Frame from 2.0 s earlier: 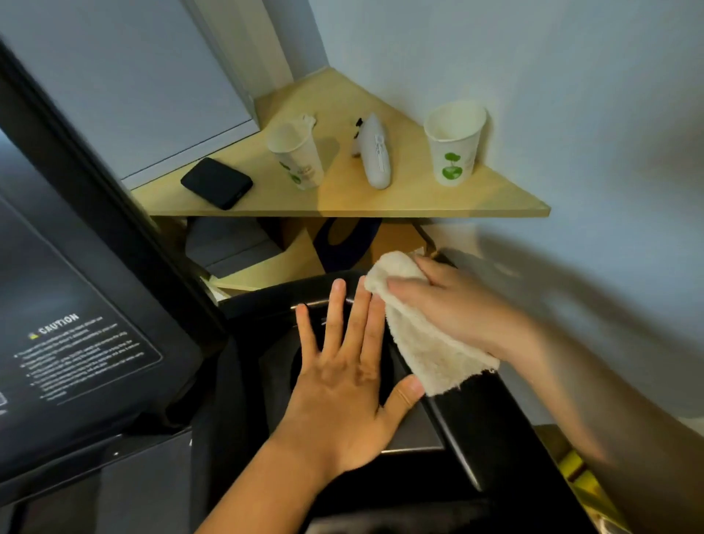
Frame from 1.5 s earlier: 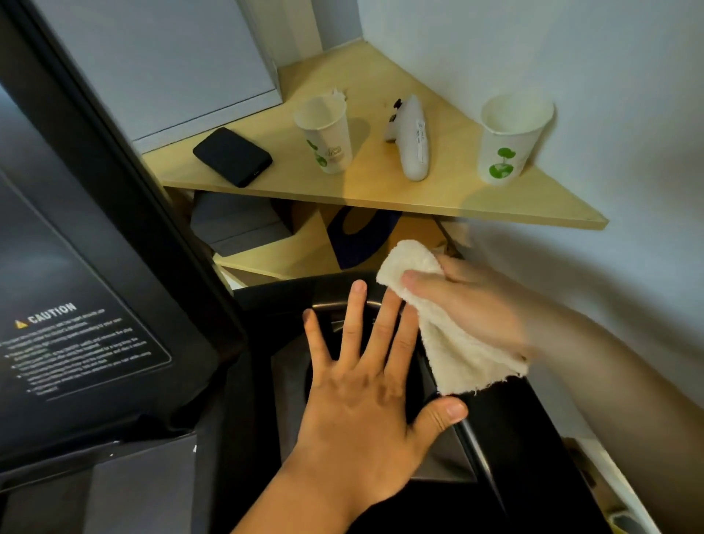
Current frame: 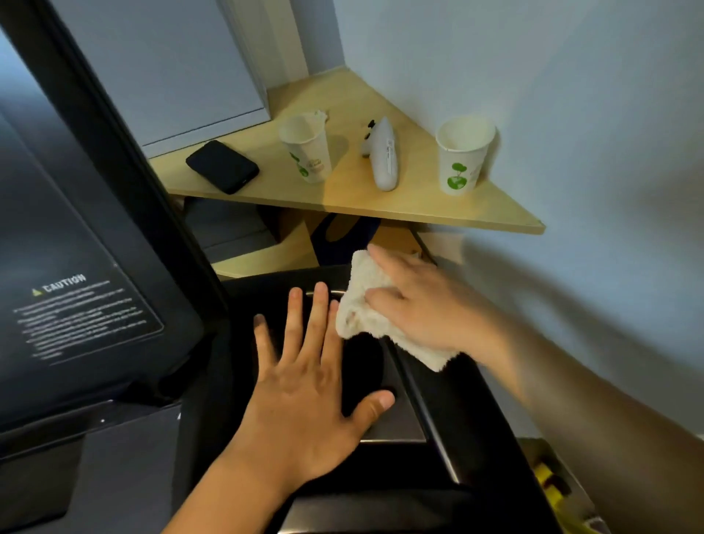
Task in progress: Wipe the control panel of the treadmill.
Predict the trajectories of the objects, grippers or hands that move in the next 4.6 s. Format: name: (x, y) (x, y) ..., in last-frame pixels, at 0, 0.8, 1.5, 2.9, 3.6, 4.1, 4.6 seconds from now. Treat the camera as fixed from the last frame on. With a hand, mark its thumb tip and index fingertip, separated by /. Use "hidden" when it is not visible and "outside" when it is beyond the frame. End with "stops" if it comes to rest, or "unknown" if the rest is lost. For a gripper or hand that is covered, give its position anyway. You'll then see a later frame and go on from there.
white cleaning cloth: (380, 314) (333, 262) (387, 316) (433, 289) (387, 305) (335, 289) (284, 274)
left hand: (392, 384)/(336, 296) (364, 405)/(265, 306) (437, 392)/(370, 273) (422, 391)/(376, 294) (418, 384)/(370, 276) (392, 377)/(365, 294) (351, 332)/(342, 306)
right hand: (369, 283)/(370, 235) (268, 316)/(278, 306) (394, 308)/(381, 266) (446, 283)/(423, 301) (372, 286)/(363, 251) unknown

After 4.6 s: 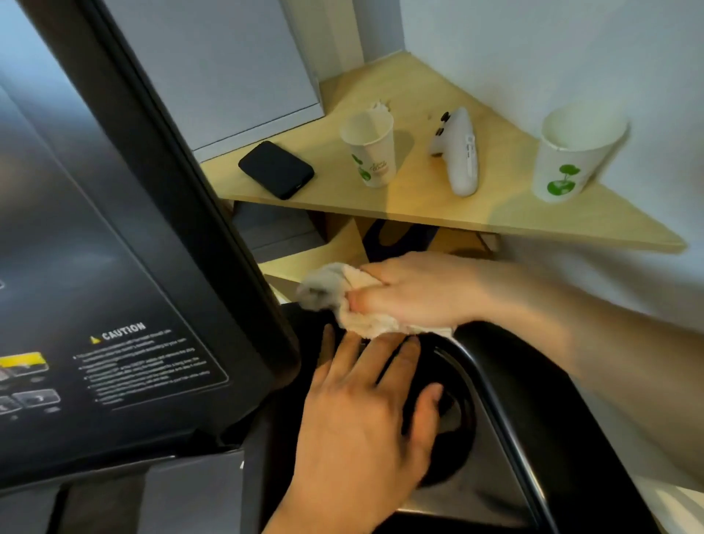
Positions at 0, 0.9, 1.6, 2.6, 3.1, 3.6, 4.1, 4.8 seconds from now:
white cleaning cloth: (354, 303) (370, 320) (403, 342) (393, 347) (450, 338) (487, 389) (531, 407) (604, 492)
left hand: (440, 383)/(423, 344) (398, 425)/(375, 363) (403, 514)/(358, 408) outside/(406, 415) outside/(437, 478) outside/(495, 454) outside/(489, 482) outside
right hand: (348, 307)/(339, 293) (376, 356)/(349, 281) (411, 333)/(409, 271) (411, 334)/(401, 274) (500, 348)/(484, 304) (455, 387)/(521, 286) (533, 374)/(543, 331) (610, 493)/(672, 408)

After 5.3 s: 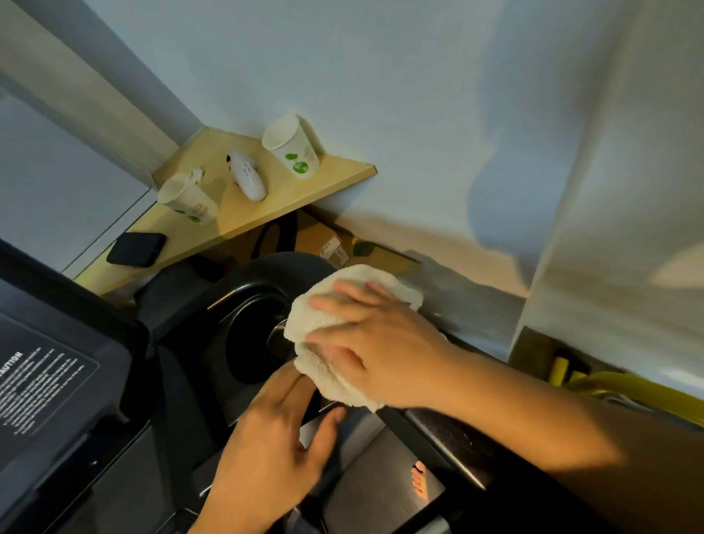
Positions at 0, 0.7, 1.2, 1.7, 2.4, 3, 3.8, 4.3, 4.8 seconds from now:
white cleaning cloth: (341, 328) (333, 315) (357, 325) (355, 321) (359, 313) (388, 327) (352, 336) (299, 389) (444, 425)
left hand: (343, 411)/(339, 371) (348, 411)/(338, 370) (346, 407)/(335, 372) (370, 390)/(344, 373) (370, 393)/(346, 372) (366, 399)/(342, 377) (311, 442)/(288, 404) (250, 469)/(239, 425) (253, 475)/(238, 432)
right hand: (327, 352)/(302, 339) (332, 308)/(347, 276) (340, 309)/(329, 265) (347, 296)/(351, 255) (364, 284)/(367, 276) (364, 334)/(383, 285) (365, 393)/(336, 358) (311, 404)/(284, 378) (483, 460)/(445, 409)

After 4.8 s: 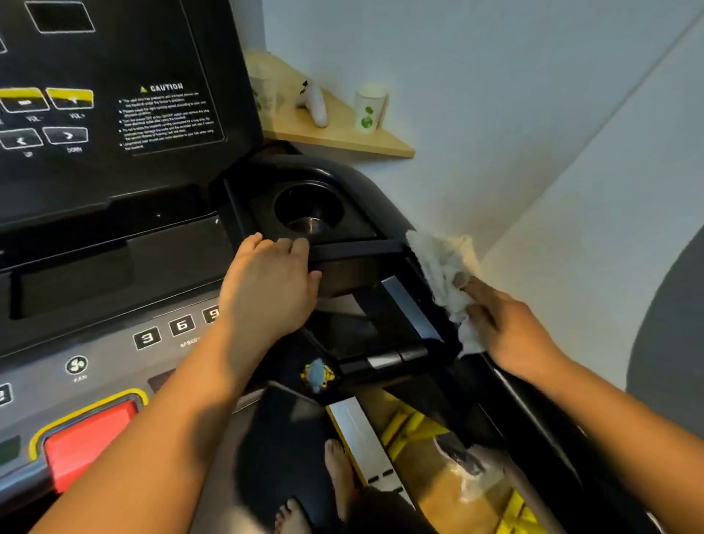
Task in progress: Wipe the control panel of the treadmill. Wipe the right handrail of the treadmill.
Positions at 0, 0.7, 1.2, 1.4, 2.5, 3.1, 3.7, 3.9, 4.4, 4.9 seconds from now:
white cleaning cloth: (449, 286) (464, 327) (453, 295) (477, 323) (428, 268) (442, 294) (455, 317) (465, 316) (433, 288) (509, 375)
left hand: (321, 270)/(303, 247) (446, 373)/(413, 299) (427, 374)/(398, 310) (428, 375)/(397, 341) (423, 367)/(404, 328) (433, 370)/(405, 290) (455, 362)/(410, 291) (436, 388)/(419, 326) (411, 409)/(428, 348) (438, 379)/(443, 317)
right hand: (468, 306)/(452, 278) (470, 375)/(447, 327) (437, 328)/(425, 276) (473, 388)/(460, 329) (408, 293)/(419, 239) (437, 311)/(432, 261) (449, 339)/(443, 279) (459, 350)/(462, 289) (421, 309)/(432, 252) (498, 435)/(495, 354)

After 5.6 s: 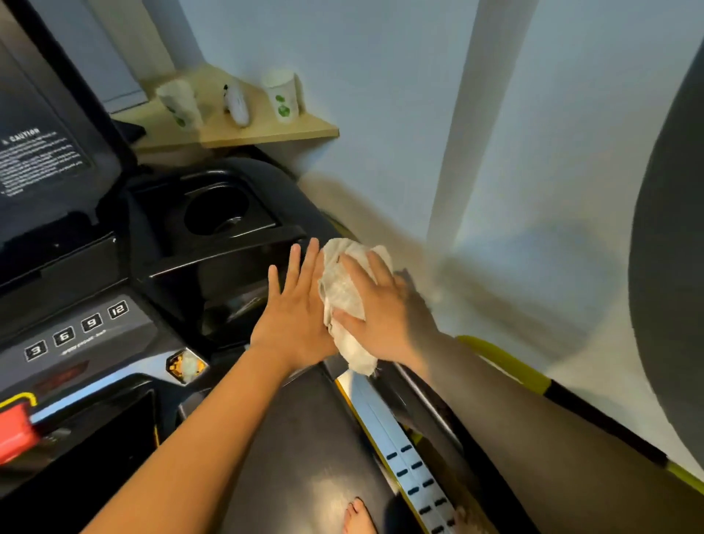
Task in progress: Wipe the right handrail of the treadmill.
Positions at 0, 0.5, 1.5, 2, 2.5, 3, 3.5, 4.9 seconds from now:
white cleaning cloth: (352, 297) (387, 314) (421, 330) (398, 306) (398, 304) (398, 314) (360, 283) (334, 282)
left hand: (362, 325)/(332, 251) (356, 343)/(345, 268) (354, 344)/(342, 264) (347, 349)/(342, 264) (353, 349)/(339, 265) (360, 342)/(343, 267) (359, 339)/(345, 262) (291, 346)/(303, 299)
right hand: (339, 307)/(347, 254) (390, 277)/(386, 274) (422, 304)/(398, 310) (394, 298)/(381, 294) (395, 294)/(381, 290) (394, 318)/(395, 290) (348, 287)/(358, 254) (325, 296)/(310, 275)

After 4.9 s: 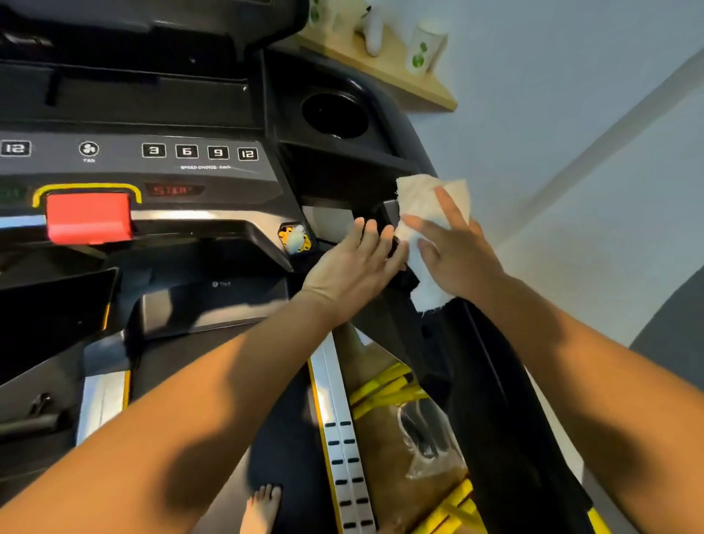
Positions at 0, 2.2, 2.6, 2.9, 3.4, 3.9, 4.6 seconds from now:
white cleaning cloth: (431, 233) (462, 385) (476, 341) (496, 352) (519, 352) (512, 320) (460, 296)
left hand: (376, 271)/(411, 234) (518, 443)/(460, 389) (513, 404)/(480, 333) (539, 360)/(542, 311) (543, 379)/(517, 327) (546, 336)/(508, 296) (482, 295)/(462, 284)
right hand: (418, 242)/(408, 218) (478, 434)/(461, 383) (500, 376)/(502, 330) (539, 340)/(516, 320) (548, 381)/(529, 343) (523, 337)/(508, 305) (479, 307)/(458, 293)

